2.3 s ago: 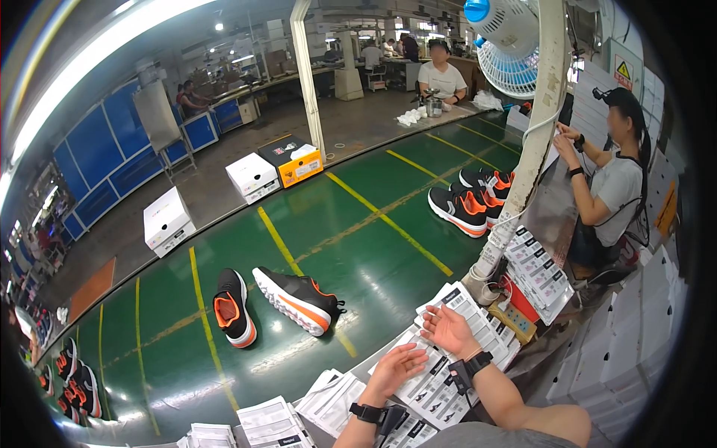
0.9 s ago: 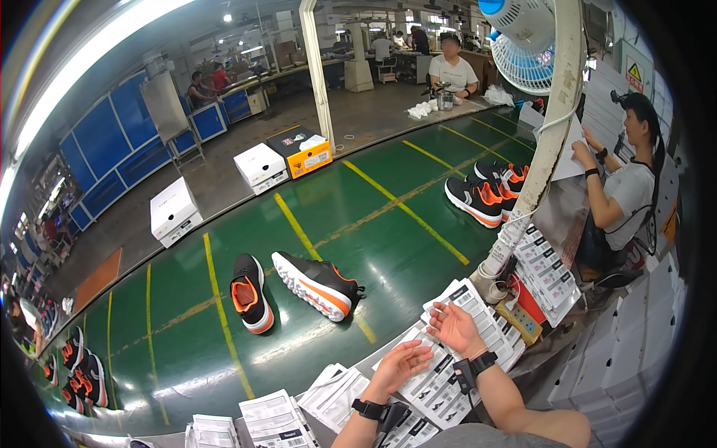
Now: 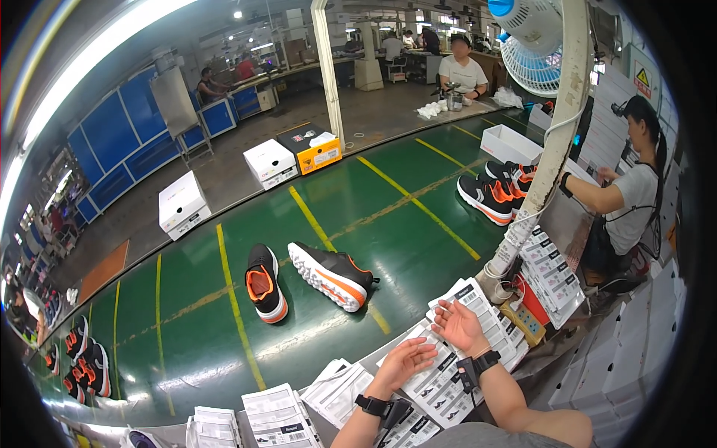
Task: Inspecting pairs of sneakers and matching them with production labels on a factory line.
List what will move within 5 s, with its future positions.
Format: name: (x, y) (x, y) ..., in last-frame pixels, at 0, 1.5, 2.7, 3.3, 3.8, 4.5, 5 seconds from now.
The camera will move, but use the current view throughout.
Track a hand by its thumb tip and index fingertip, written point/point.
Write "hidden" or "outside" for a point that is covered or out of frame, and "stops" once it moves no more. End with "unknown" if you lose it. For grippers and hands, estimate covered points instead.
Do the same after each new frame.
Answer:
black and orange sneaker: (264, 283) (264, 283) (266, 282) (284, 298) (342, 403) (347, 401) (351, 405)
black and orange sneaker: (332, 277) (332, 277) (335, 276) (342, 362) (378, 390) (368, 389) (375, 395)
right hand: (457, 301)/(442, 303) (457, 301)/(442, 303) (378, 265)/(384, 245) (387, 307)/(392, 292) (426, 438)/(429, 420) (438, 401)/(420, 378) (416, 396)/(411, 385)

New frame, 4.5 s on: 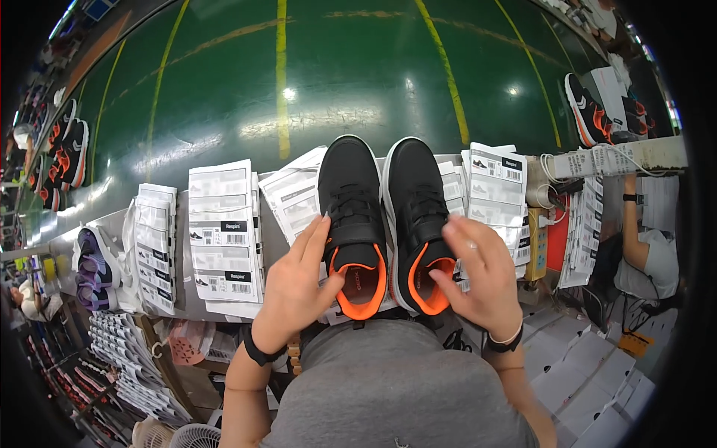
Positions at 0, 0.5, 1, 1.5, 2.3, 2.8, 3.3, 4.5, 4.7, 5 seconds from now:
black and orange sneaker: (353, 224) (355, 224) (345, 252) (334, 253) (338, 227) (294, 233) (308, 218) (379, 82) stops
black and orange sneaker: (418, 222) (413, 223) (432, 255) (431, 257) (409, 218) (447, 221) (445, 220) (421, 89) stops
barcode shoe label: (496, 167) (496, 167) (496, 167) (496, 167) (496, 167) (496, 167) hidden (490, 164) (490, 162) (538, 157)
left hand: (336, 272)/(327, 219) (365, 253)/(366, 235) (372, 179)/(368, 167) (376, 163)/(367, 166) (324, 278)/(312, 220) (296, 259)/(299, 228) (309, 212)/(313, 182) (452, 248)/(459, 233) (449, 256)/(466, 232) (450, 264)/(476, 235)
right hand: (442, 275)/(445, 232) (423, 252)/(428, 236) (426, 165)/(423, 166) (417, 161)/(417, 163) (433, 269)/(446, 217) (468, 248)/(466, 224) (408, 206)/(401, 182) (467, 166)/(471, 170) (469, 164)/(472, 171) (562, 155)/(554, 157)

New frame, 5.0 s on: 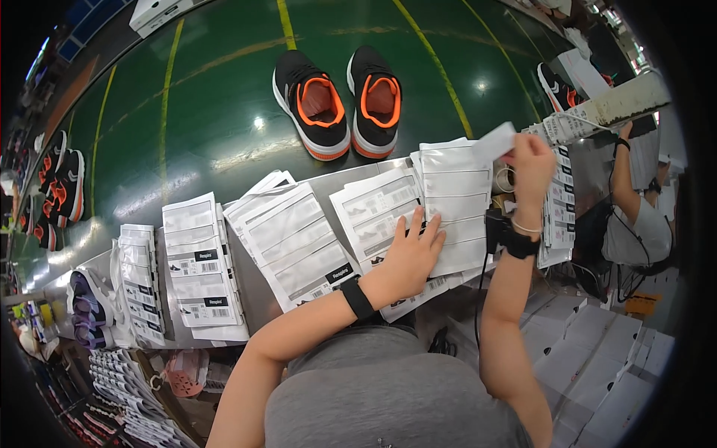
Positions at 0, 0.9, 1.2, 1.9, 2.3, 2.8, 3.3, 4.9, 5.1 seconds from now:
barcode shoe label: (496, 143) (392, 85) stops
translucent label backing sheet: (457, 207) (449, 205) (469, 204) (478, 240) (550, 248) (565, 298) hidden hidden hidden
printed sheet of shoe labels: hidden hidden hidden (427, 216) (467, 257) (460, 204) stops
left hand: (421, 265)/(441, 231) (426, 234)/(422, 203) (428, 241)/(442, 219) (447, 261)/(443, 259) (445, 265)/(440, 274) (443, 239)/(430, 241) (401, 273)/(408, 262) (283, 254)/(289, 251) (309, 167)/(314, 169)
right hand: (515, 135)/(508, 138) (433, 181)/(447, 159) (441, 252)/(462, 222) (522, 253)/(522, 240) (565, 286)/(559, 281) (540, 307)/(542, 309) (476, 252)/(479, 246) (384, 145)/(374, 148) (361, 158)/(352, 159)

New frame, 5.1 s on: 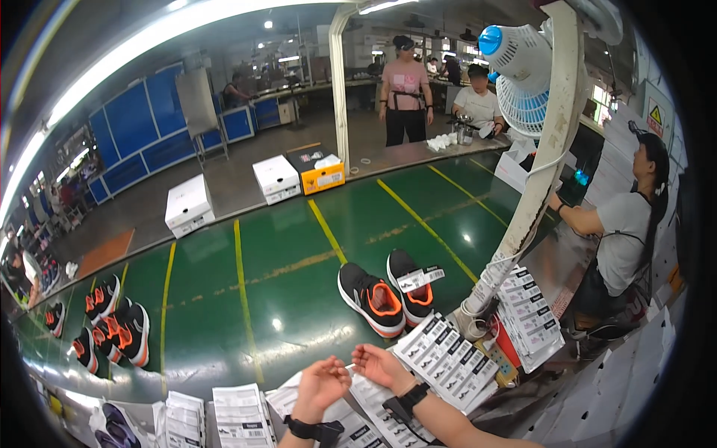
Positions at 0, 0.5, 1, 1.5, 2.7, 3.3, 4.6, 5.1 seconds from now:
left hand: (330, 360)/(334, 361) (340, 358)/(348, 356) (340, 357)/(348, 357) (341, 358)/(347, 357) (341, 357)/(350, 356) (340, 358)/(352, 355) (337, 359)/(348, 357) (335, 360)/(344, 360)

